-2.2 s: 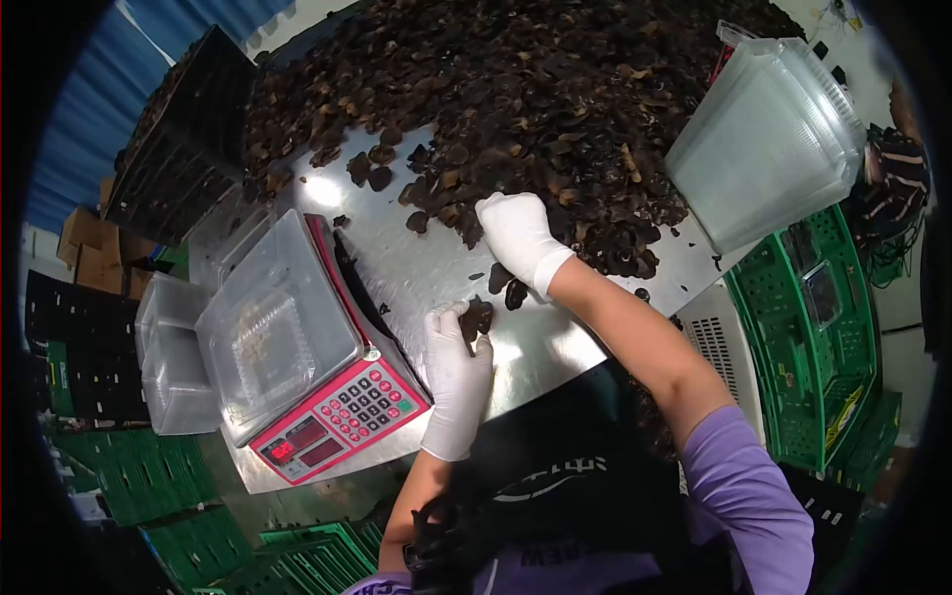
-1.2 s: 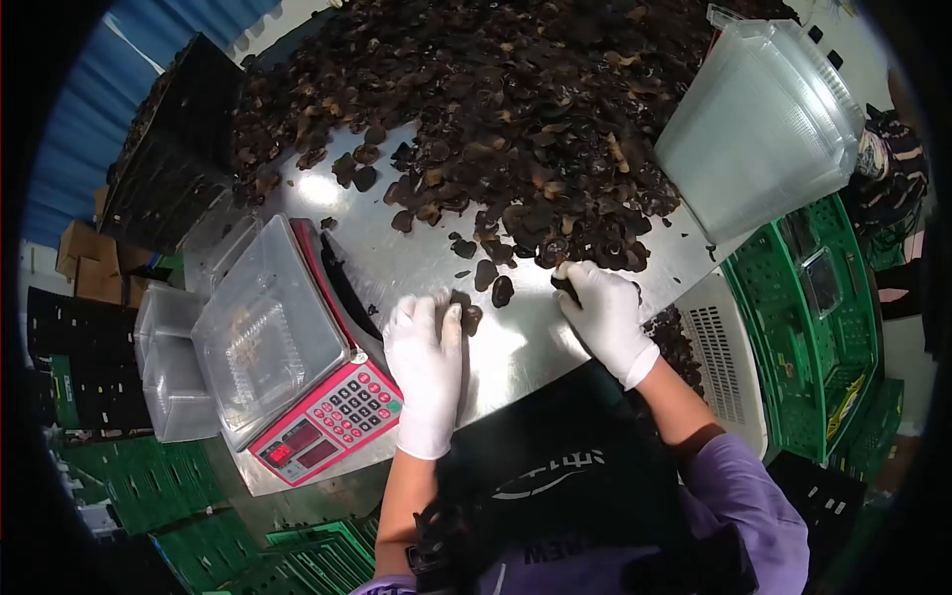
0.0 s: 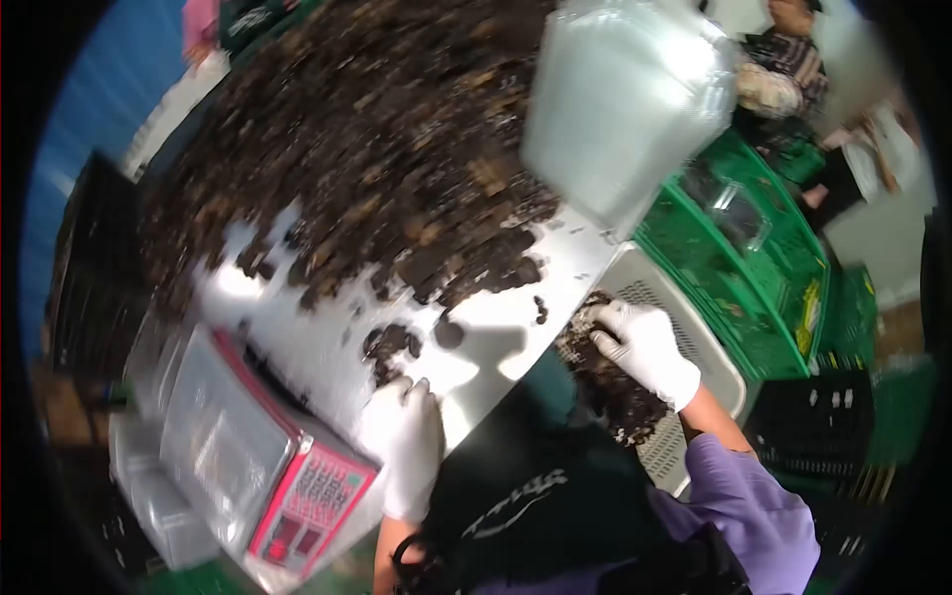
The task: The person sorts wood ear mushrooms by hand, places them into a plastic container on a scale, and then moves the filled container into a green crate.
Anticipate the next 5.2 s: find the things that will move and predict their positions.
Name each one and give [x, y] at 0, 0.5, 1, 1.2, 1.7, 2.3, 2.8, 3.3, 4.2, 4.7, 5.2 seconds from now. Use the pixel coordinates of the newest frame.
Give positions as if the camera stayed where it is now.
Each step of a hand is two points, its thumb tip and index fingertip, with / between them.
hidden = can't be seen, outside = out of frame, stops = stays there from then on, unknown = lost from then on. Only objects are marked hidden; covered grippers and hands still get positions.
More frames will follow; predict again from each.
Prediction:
left hand: [431, 397]/[425, 384] [410, 378]/[353, 352] [380, 358]/[372, 348] [404, 367]/[399, 355] [381, 287]/[363, 288] [465, 385]/[448, 364] [359, 305]/[347, 296] [507, 363]/[517, 343] [501, 390]/[485, 349] [424, 340]/[396, 318] [402, 291]/[392, 280]
right hand: [595, 340]/[592, 321] [464, 348]/[458, 316] [463, 348]/[458, 320] [467, 348]/[461, 322] [474, 345]/[465, 320] [463, 306]/[463, 283] [465, 336]/[456, 306] [561, 302]/[562, 281] [573, 259]/[572, 269] [514, 317]/[505, 308] [475, 270]/[468, 248]

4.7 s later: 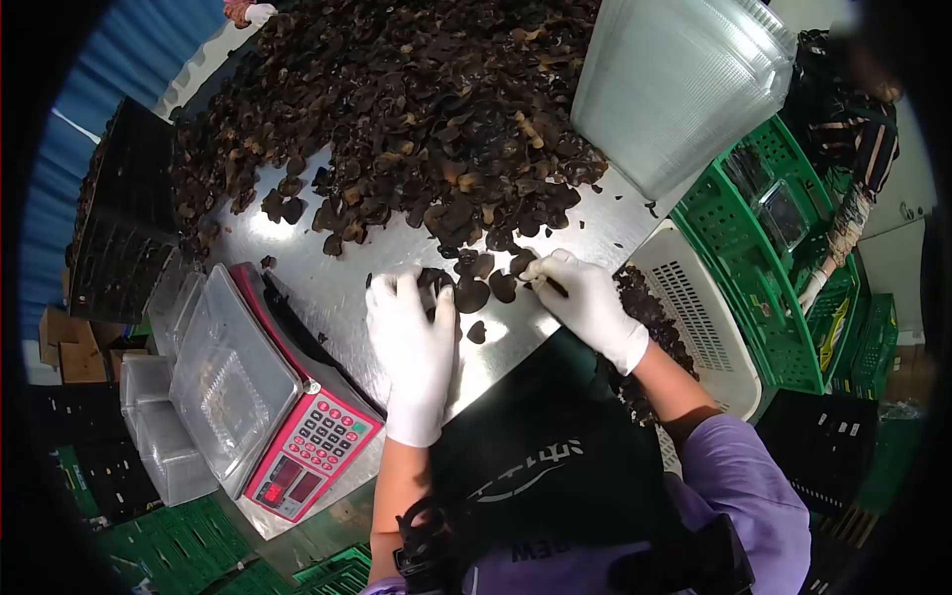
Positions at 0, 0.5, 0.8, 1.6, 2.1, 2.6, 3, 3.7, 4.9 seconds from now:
handful of dark wood ear mushrooms: [469, 286] [469, 286] [469, 286] [469, 286] [469, 286] [458, 303] [463, 302] [247, 390] [222, 419]
left hand: [446, 295]/[419, 268] [428, 241]/[419, 229] [423, 301]/[412, 284] [404, 269]/[401, 267] [458, 354]/[392, 284] [456, 352]/[386, 259] [469, 339]/[441, 259] [279, 389]/[241, 359] [446, 347]/[438, 330]
right hand: [543, 281]/[535, 271] [507, 227]/[502, 204] [562, 223]/[561, 219] [522, 292]/[525, 261] [556, 264]/[549, 243] [507, 338]/[504, 254] [494, 334]/[471, 263] [287, 374]/[245, 353] [541, 257]/[538, 247]

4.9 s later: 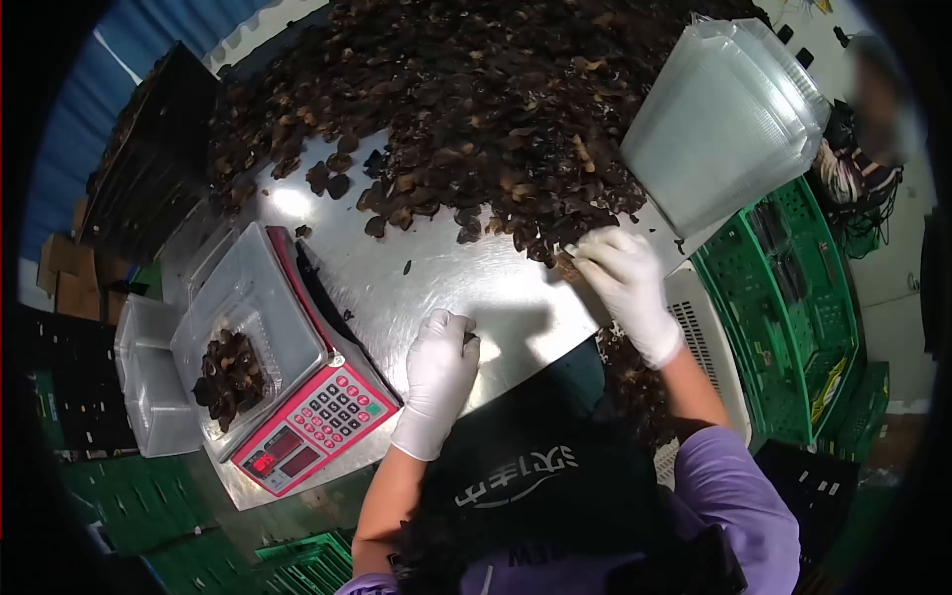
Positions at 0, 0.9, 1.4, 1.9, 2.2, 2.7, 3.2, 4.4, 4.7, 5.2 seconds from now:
left hand: [475, 343]/[469, 326] [461, 277]/[446, 264] [464, 273]/[447, 268] [416, 304]/[402, 278] [405, 264]/[397, 255] [598, 357]/[614, 333] [505, 266]/[506, 255] [487, 261]/[488, 238] [477, 272]/[476, 265] [454, 278]/[450, 270]
right hand: [584, 270]/[583, 261] [500, 235]/[501, 232] [677, 327]/[675, 318] [525, 294]/[514, 278] [594, 307]/[586, 298] [653, 271]/[653, 254] [575, 233]/[577, 221] [536, 308]/[529, 279] [523, 306]/[529, 263] [538, 272]/[541, 251]

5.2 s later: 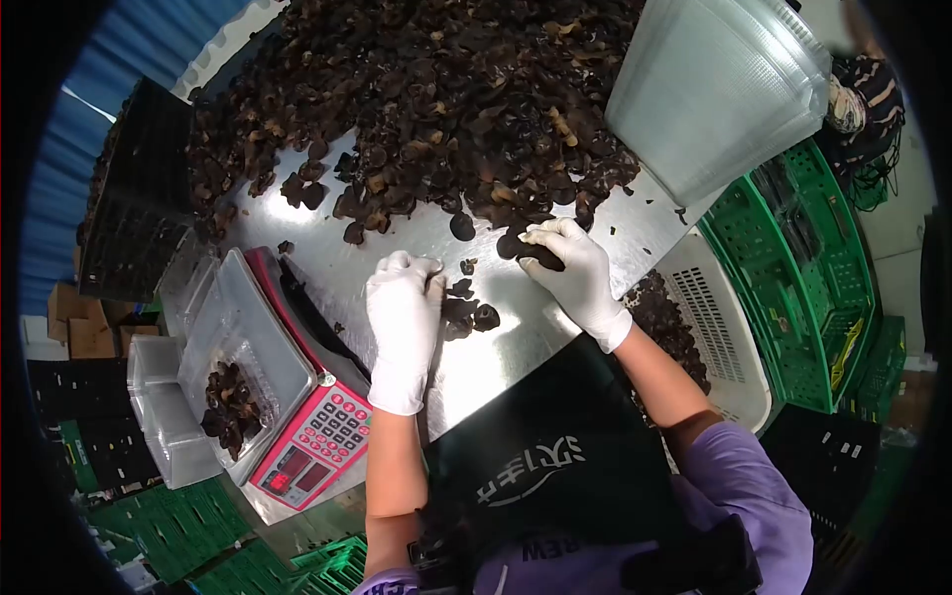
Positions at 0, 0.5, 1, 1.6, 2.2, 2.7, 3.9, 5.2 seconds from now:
left hand: [437, 279]/[432, 271] [517, 302]/[523, 301] [461, 224]/[443, 216] [472, 274]/[454, 256] [453, 267]/[450, 255] [471, 252]/[467, 251] [432, 279]/[421, 248] [485, 221]/[477, 216]
right hand: [525, 263]/[526, 240] [558, 248]/[557, 223] [506, 226]/[502, 201] [552, 265]/[549, 242] [545, 235]/[543, 221] [585, 241]/[585, 216] [637, 282]/[635, 257] [530, 215]/[532, 202]

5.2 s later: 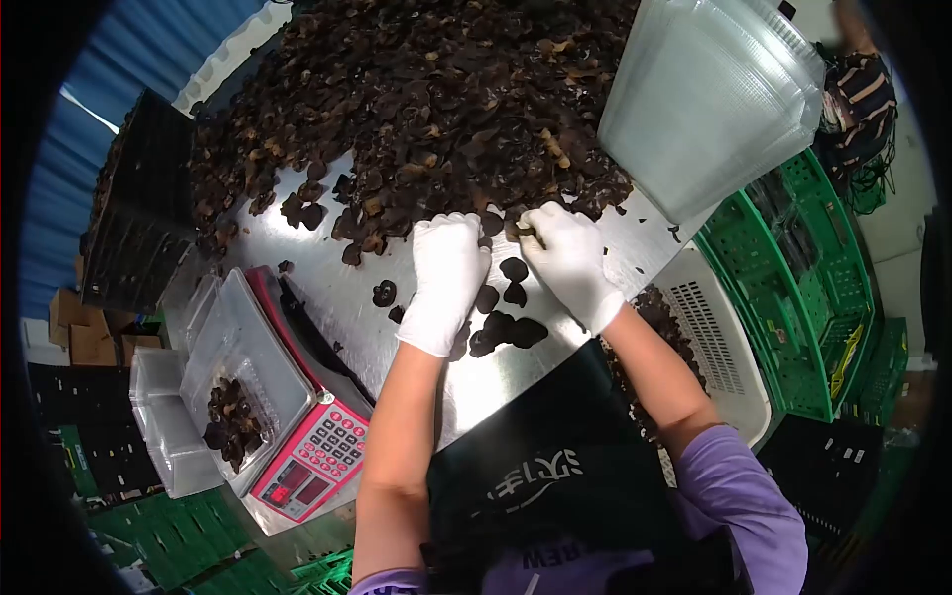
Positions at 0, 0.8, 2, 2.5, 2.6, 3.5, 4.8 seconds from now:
left hand: [479, 243]/[471, 238] [429, 209]/[427, 196] [395, 342]/[360, 275] [428, 355]/[383, 268] [427, 354]/[381, 270] [430, 268]/[417, 259] [445, 216]/[435, 216]
right hand: [523, 238]/[524, 225] [523, 280]/[522, 260] [528, 354]/[512, 263] [448, 282]/[448, 264] [438, 272]/[442, 266] [497, 211]/[496, 209] [511, 237]/[508, 234]

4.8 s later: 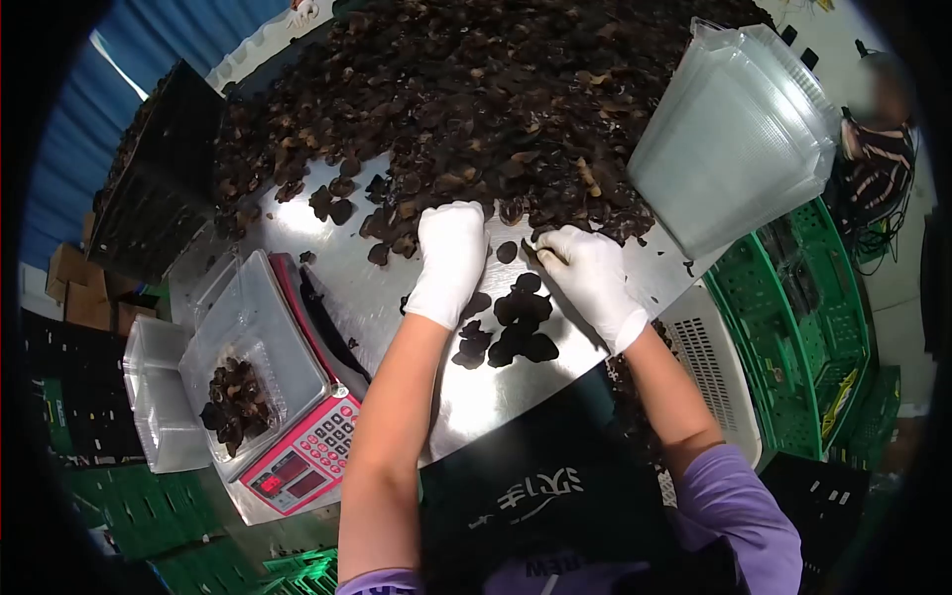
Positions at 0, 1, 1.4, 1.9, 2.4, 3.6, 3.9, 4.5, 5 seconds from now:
handful of dark wood ear mushrooms: [506, 323] [500, 324] [502, 323] [279, 378] [228, 395] [243, 392] stops
left hand: [478, 228]/[468, 227] [465, 380]/[443, 270] [508, 351]/[489, 301] [287, 411]/[242, 366] [238, 422]/[188, 367] [477, 451]/[471, 432] [367, 463]/[358, 445] [225, 346]/[220, 333] [242, 348]/[232, 347]
right hand: [543, 255]/[539, 252] [538, 371]/[540, 284] [509, 354]/[505, 293] [308, 394]/[260, 338] [256, 423]/[207, 351] [514, 288]/[506, 269] [524, 304]/[524, 285] [506, 298]/[491, 271] [445, 311]/[428, 279]

